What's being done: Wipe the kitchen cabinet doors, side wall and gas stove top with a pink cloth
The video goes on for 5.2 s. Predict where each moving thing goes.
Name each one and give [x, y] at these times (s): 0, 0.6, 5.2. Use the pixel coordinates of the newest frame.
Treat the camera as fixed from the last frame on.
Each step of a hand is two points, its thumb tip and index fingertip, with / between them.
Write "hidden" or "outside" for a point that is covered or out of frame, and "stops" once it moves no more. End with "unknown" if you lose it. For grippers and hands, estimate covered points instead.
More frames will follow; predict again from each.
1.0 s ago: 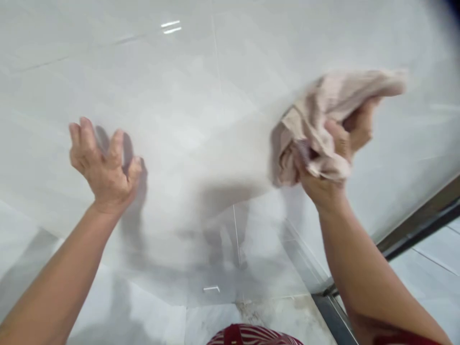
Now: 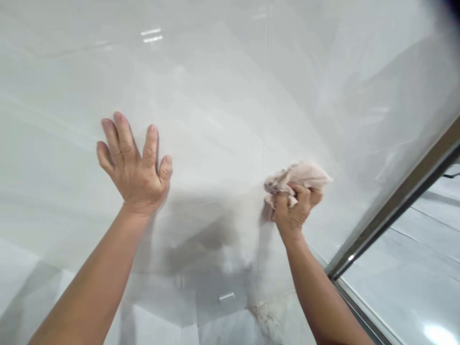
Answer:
pink cloth: [296, 181] [223, 252] [338, 218]
left hand: [176, 159]/[153, 131] [178, 161]/[157, 129] [283, 182]/[284, 164]
right hand: [281, 193]/[285, 188] [220, 264]/[211, 268] [346, 209]/[344, 208]

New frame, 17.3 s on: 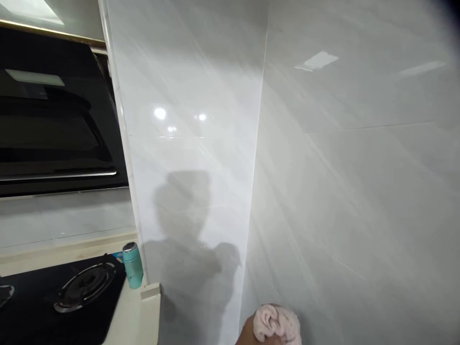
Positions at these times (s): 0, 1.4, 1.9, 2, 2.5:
pink cloth: hidden [231, 239] [245, 141] [246, 155] [240, 205]
left hand: outside/[283, 326] [191, 258]/[195, 238] [173, 205]/[173, 192] stops

